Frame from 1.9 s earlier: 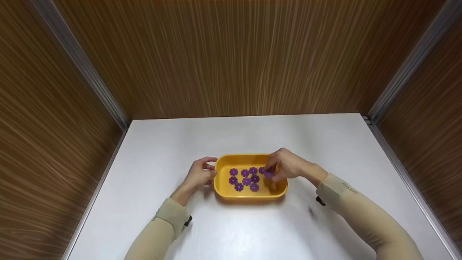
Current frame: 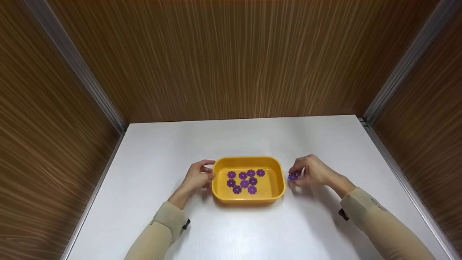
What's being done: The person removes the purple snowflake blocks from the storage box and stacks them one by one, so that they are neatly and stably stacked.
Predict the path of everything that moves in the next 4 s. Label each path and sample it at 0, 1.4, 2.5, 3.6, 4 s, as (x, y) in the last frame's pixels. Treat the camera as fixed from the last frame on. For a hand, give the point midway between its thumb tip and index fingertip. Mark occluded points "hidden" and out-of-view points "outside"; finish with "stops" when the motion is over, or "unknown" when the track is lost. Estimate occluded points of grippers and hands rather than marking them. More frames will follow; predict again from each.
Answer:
right hand: (295, 177) (300, 183) (300, 180) (286, 171) (277, 173)

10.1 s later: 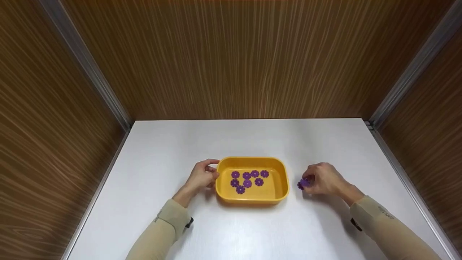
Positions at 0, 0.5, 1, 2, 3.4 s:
right hand: (307, 182) (305, 185) (305, 185) (302, 172) (268, 172)

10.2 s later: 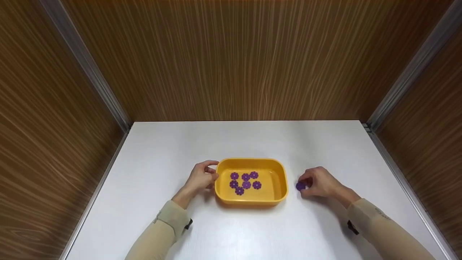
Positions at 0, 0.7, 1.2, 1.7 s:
right hand: (304, 187) (297, 178) (283, 175) (272, 177)

